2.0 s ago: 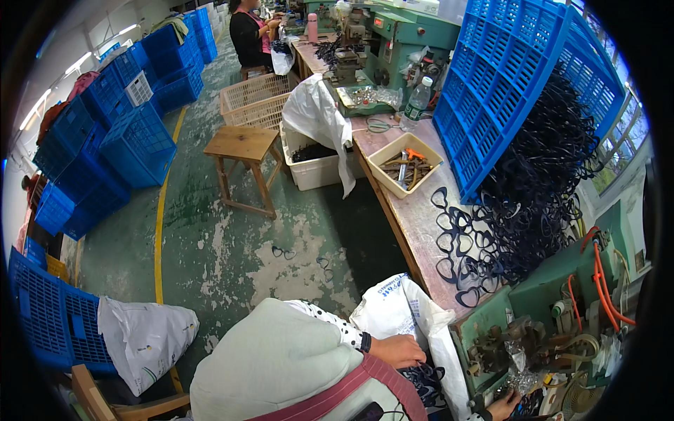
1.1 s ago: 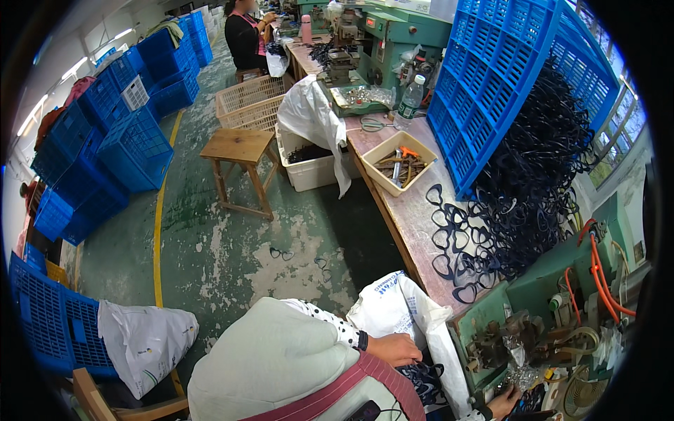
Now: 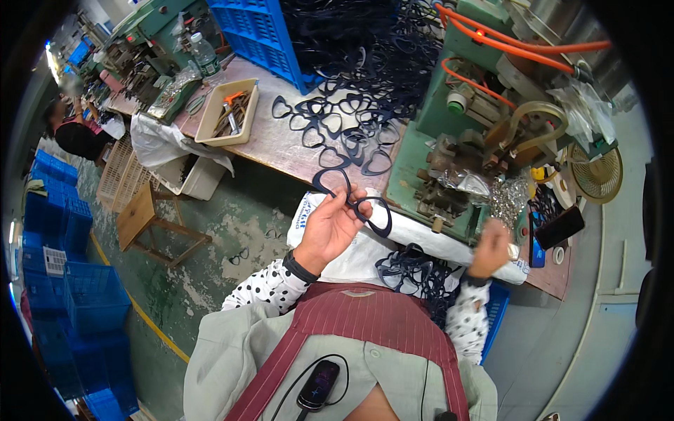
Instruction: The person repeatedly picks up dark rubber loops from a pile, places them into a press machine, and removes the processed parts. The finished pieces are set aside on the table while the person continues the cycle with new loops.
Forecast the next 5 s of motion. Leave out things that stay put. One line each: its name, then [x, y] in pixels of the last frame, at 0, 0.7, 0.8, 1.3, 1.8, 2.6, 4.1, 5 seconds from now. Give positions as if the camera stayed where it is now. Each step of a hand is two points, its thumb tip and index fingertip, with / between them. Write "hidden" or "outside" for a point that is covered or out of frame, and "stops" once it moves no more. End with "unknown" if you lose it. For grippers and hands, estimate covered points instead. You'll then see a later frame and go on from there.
dark navy eyeglass frame: [353, 200] [398, 254] [397, 230] [409, 237] [273, 162] [260, 167] [364, 234] [358, 234]
left hand: [336, 192]/[349, 186] [388, 253]/[402, 244] [391, 240]/[408, 239] [409, 239]/[425, 239] [277, 162]/[279, 155] [257, 172]/[264, 174] [370, 263]/[373, 256] [369, 263]/[370, 257]
right hand: [485, 227]/[489, 221] [410, 263]/[422, 241] [440, 250]/[457, 230] [497, 216]/[504, 209] [500, 198]/[503, 196] [519, 203]/[521, 202] [515, 198]/[523, 196] [514, 199]/[522, 197]

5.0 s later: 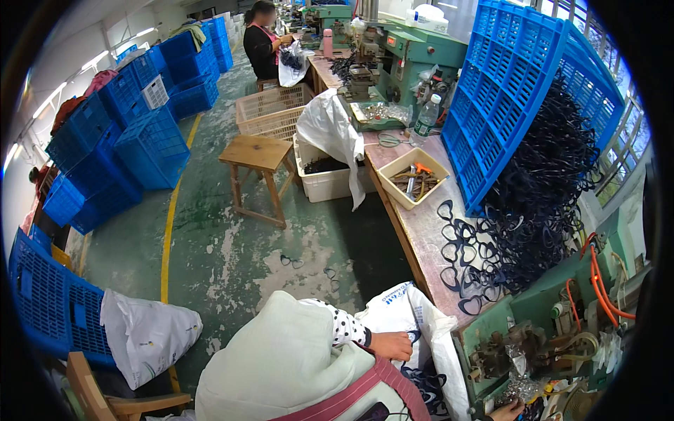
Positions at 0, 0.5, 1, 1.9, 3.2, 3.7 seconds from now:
dark navy eyeglass frame: [412, 338] [412, 338] [407, 338] [446, 284] [455, 382] [466, 391]
left hand: [398, 362]/[403, 359] [398, 360]/[404, 360] [395, 360]/[404, 360] [447, 295]/[463, 282] [483, 383]/[500, 392] [485, 392]/[501, 394]
right hand: [517, 397]/[523, 399] [513, 396]/[520, 398] [514, 396]/[517, 395] [505, 396]/[508, 396] [508, 399]/[511, 400] [505, 404]/[508, 403]

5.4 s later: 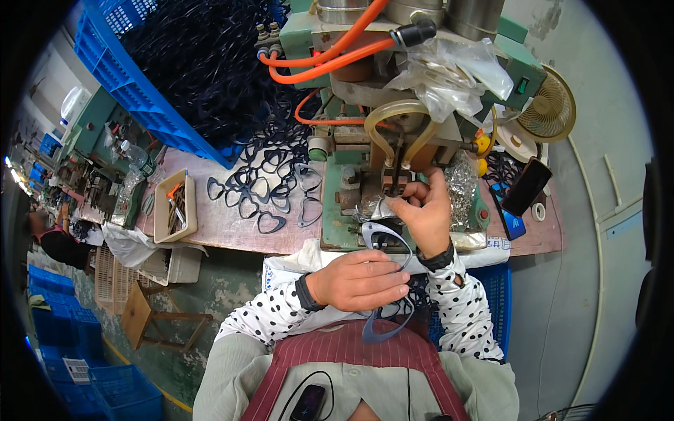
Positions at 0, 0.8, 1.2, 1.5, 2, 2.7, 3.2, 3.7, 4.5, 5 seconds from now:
dark navy eyeglass frame: [391, 281] [404, 258] [403, 254] [402, 253] [401, 256] [401, 256] hidden hidden hidden hidden
dark navy eyeglass frame: [310, 196] [310, 196] [310, 196] [310, 196] [309, 198] [380, 253] [395, 285] [342, 273] [277, 277] [350, 276]
left hand: [388, 285]/[404, 279] [396, 267]/[415, 258] [395, 261]/[417, 251] [399, 266]/[417, 256] [302, 206]/[308, 202] [389, 257]/[400, 243] [401, 299]/[412, 282] [353, 275]/[364, 263] [316, 272]/[318, 260] [351, 278]/[370, 269]
right hand: [388, 199]/[412, 172] [428, 192]/[446, 169] [461, 214]/[469, 207] [458, 204]/[460, 203] [465, 203]/[468, 197] [411, 204]/[417, 185] [391, 197]/[411, 175] [368, 268]/[361, 247] [300, 283]/[283, 279] [452, 227]/[465, 213]

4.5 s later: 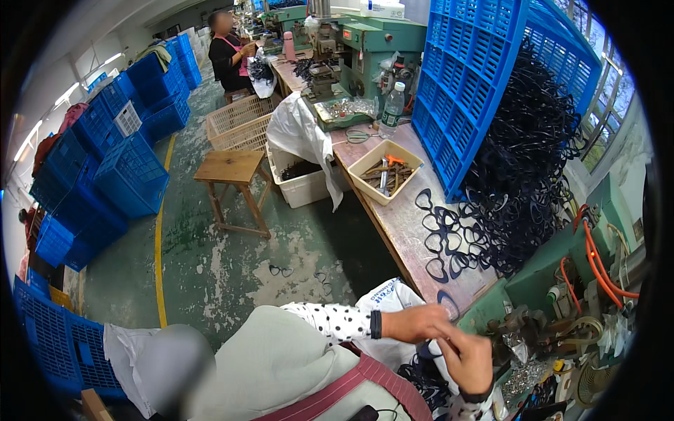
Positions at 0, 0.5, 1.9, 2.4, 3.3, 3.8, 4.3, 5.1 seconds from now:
dark navy eyeglass frame: [442, 321] [475, 368] [506, 381] [506, 381] [506, 381] hidden hidden hidden
dark navy eyeglass frame: [436, 256] [436, 256] [436, 256] [441, 260] [495, 317] [489, 383] [485, 382] [480, 379]
left hand: [440, 337]/[449, 332] [455, 364]/[474, 373] [461, 270]/[465, 267] [451, 252]/[445, 247] [499, 318]/[513, 315] [482, 390]/[504, 389] [479, 386]/[497, 390] [463, 278]/[471, 279]
right hand: [446, 339]/[443, 326] [494, 395]/[507, 396] [517, 393]/[518, 393] [518, 389]/[522, 386] [519, 348]/[534, 347] [516, 389]/[525, 387] [509, 384]/[510, 387] [516, 384]/[520, 382]

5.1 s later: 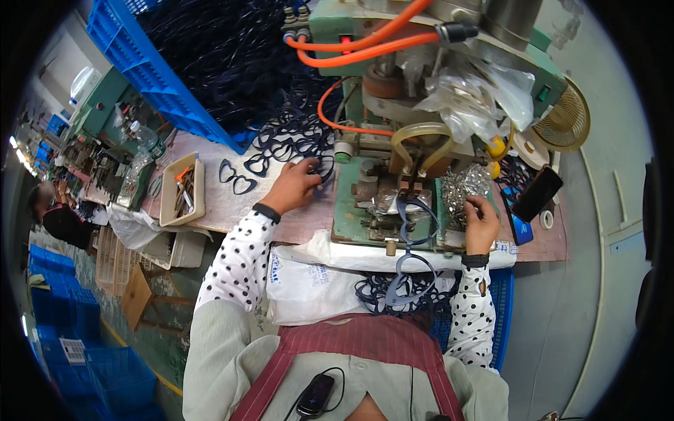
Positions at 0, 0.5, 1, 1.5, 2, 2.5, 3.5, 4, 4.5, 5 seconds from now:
dark navy eyeglass frame: [319, 174] [342, 214] [410, 255] [412, 252] [411, 249] [411, 249] hidden hidden hidden hidden
dark navy eyeglass frame: [303, 179] [303, 179] [303, 179] [303, 179] [299, 174] [296, 176] [409, 263] [412, 250] stops
left hand: [308, 189]/[316, 182] [342, 206]/[350, 189] [406, 261]/[424, 251] [409, 261]/[429, 251] [303, 191]/[309, 183] [295, 177]/[295, 181] [408, 276]/[423, 271] [406, 264]/[427, 259] [326, 162]/[319, 154] [318, 165]/[307, 172]
right hand: [466, 204]/[467, 198] [416, 205]/[429, 184] [426, 191]/[447, 167] [459, 211]/[467, 207] [475, 204]/[476, 201] [466, 199]/[467, 194] [416, 194]/[436, 171] [459, 213]/[467, 205] [469, 209]/[471, 207] [474, 206]/[474, 202]

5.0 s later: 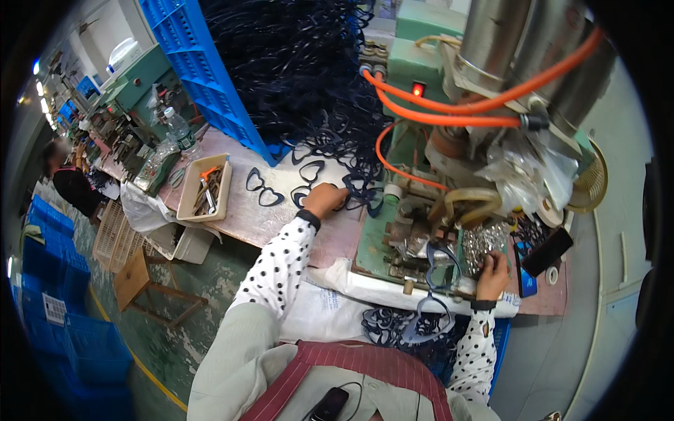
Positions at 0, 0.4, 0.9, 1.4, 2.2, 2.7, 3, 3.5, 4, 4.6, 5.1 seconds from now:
dark navy eyeglass frame: [329, 198] [323, 199] [372, 254] [429, 294] [425, 291] [425, 291] [425, 291] hidden hidden hidden hidden
dark navy eyeglass frame: hidden hidden [329, 199] [329, 199] [317, 192] [313, 192] [419, 283] [442, 315] [397, 179] [404, 183] [343, 365]
left hand: [347, 193]/[333, 197] [336, 201]/[332, 199] [387, 257]/[398, 247] [426, 302]/[447, 292] [326, 197]/[326, 188] [316, 181]/[312, 177] [401, 273]/[425, 264] [420, 317]/[439, 315] [397, 194]/[405, 181] [398, 190]/[409, 182] outside
right hand: [488, 255]/[488, 252] [457, 249]/[461, 236] [434, 239]/[456, 220] [484, 255]/[493, 247] [484, 257]/[486, 254] [477, 246]/[479, 243] [457, 251]/[461, 236] [434, 238]/[456, 219] [436, 244]/[443, 228] [444, 238]/[455, 223] [477, 253]/[480, 253]

